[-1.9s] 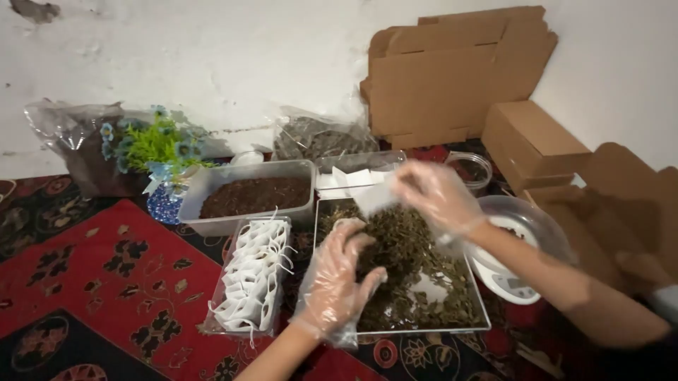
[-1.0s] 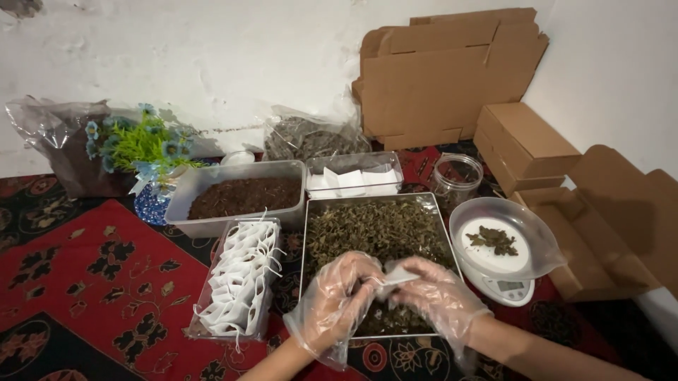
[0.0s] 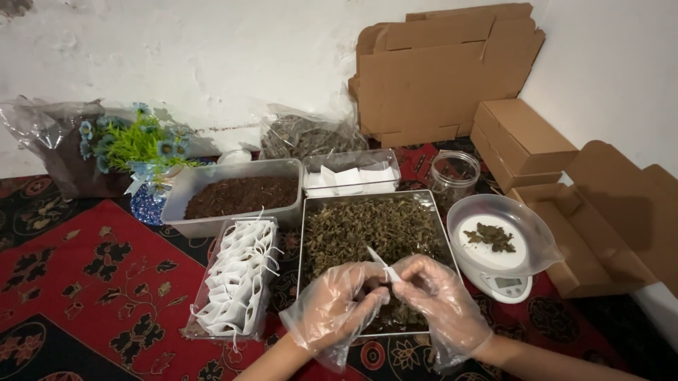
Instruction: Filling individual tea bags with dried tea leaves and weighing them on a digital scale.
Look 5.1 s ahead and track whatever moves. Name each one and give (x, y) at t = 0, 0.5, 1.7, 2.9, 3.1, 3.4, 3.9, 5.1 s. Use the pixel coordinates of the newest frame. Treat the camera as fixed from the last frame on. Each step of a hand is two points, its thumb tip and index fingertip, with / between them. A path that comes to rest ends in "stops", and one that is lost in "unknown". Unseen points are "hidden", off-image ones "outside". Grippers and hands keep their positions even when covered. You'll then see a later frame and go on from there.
white drawstring tea bag: (385, 270) (382, 273) (381, 276) (379, 272) (382, 277) (385, 295) (385, 297) hidden
left hand: (385, 293)/(386, 280) (386, 297)/(377, 296) (388, 305)/(384, 310) (377, 299)/(373, 301) (376, 299)/(375, 298) (398, 317)/(396, 269) (392, 307)/(396, 292) (395, 304)/(398, 272)
right hand: (397, 292)/(399, 288) (395, 296)/(392, 292) (393, 302)/(389, 286) (394, 311)/(386, 292) (400, 307)/(390, 295) (404, 306)/(399, 299) (400, 321)/(392, 294) (412, 317)/(394, 308)

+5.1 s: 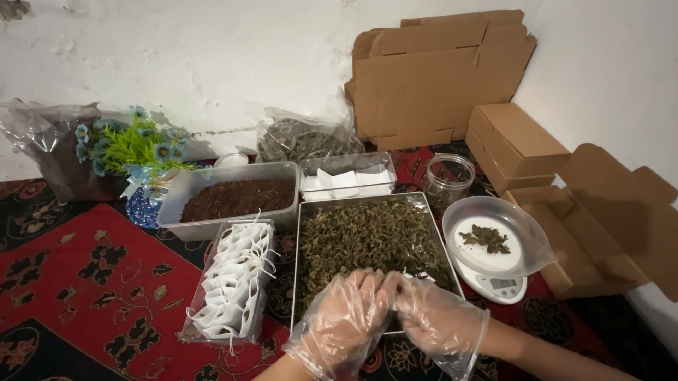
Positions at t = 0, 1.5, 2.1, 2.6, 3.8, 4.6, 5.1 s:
white drawstring tea bag: hidden (374, 280) (375, 280) (376, 281) (385, 293) (383, 294) (386, 286)
left hand: (391, 305)/(394, 273) (385, 285)/(381, 292) (387, 296)/(391, 289) (387, 294)/(391, 283) (398, 307)/(386, 303) (401, 308)/(394, 293) (385, 281)/(383, 281)
right hand: (407, 317)/(390, 309) (482, 221)/(480, 213) (475, 228)/(479, 222) (479, 229)/(477, 227) (400, 288)/(399, 280) (392, 297)/(396, 293) (404, 288)/(392, 280)

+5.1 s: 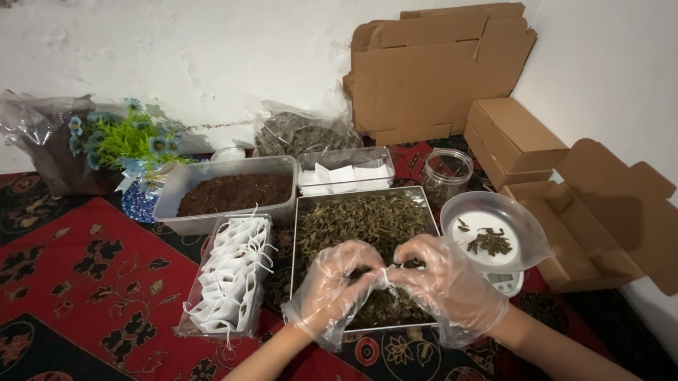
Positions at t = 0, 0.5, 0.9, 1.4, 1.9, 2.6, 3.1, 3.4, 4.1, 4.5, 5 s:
right hand: (400, 281)/(389, 273) (401, 285)/(399, 285) (439, 261)/(421, 251) (488, 239)/(481, 235) (475, 223)/(457, 223) (405, 282)/(402, 277) (406, 283)/(399, 276) (398, 289)/(382, 276) (403, 286)/(394, 272) (399, 294)/(391, 280) (393, 306)/(397, 299)

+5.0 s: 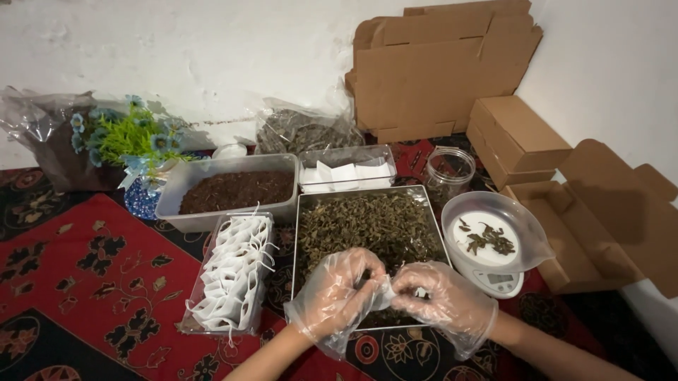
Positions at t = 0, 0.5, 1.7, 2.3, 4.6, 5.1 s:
white drawstring tea bag: (385, 291) (391, 294) (395, 308) (398, 294) (381, 296) (380, 296)
left hand: (377, 280)/(379, 281) (388, 293)/(387, 296) (394, 301)/(395, 297) (389, 284)/(387, 297) (391, 303)/(394, 294) (388, 304)/(390, 295)
right hand: (394, 307)/(397, 300) (400, 307)/(398, 306) (467, 228)/(453, 212) (444, 229)/(432, 229) (489, 242)/(483, 199) (456, 236)/(444, 222)

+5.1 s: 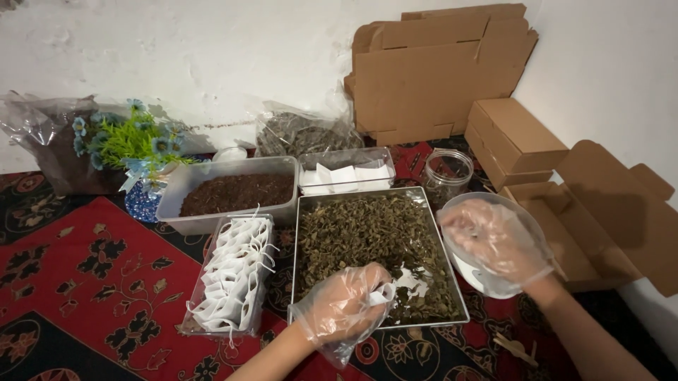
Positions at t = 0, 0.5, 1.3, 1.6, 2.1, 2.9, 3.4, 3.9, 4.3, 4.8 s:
white drawstring tea bag: (380, 295) (382, 295) (385, 284) (394, 281) stops
left hand: (388, 303)/(390, 294) (381, 304)/(393, 302) (395, 300)/(388, 277) (384, 286)/(384, 278) (383, 281)/(382, 279) stops
right hand: (455, 235)/(443, 221) (403, 290)/(403, 286) (406, 286)/(402, 284) (411, 284)/(404, 281) (476, 232)/(470, 218) (431, 261)/(426, 255) (407, 284)/(404, 274) (454, 257)/(440, 233) (486, 229)/(475, 221) (460, 283)/(437, 231)

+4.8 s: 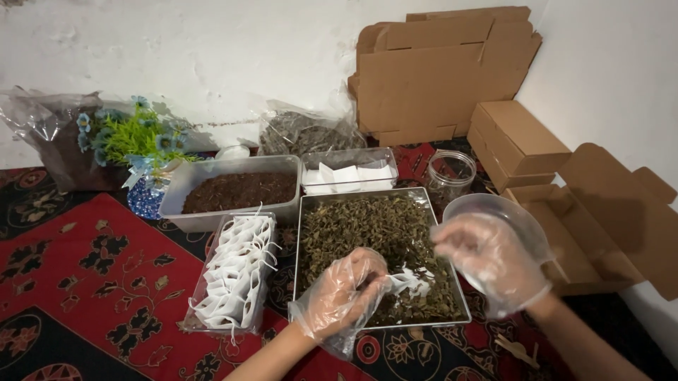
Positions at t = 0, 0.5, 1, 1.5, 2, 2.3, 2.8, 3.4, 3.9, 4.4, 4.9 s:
right hand: (462, 281)/(440, 230) (407, 283)/(409, 278) (406, 285)/(405, 275) (409, 295)/(408, 300) (476, 235)/(458, 225) (481, 246)/(464, 240) (444, 252)/(430, 248) (406, 280)/(409, 274) (406, 291)/(411, 295) (433, 267)/(417, 265) (496, 246)/(482, 220)

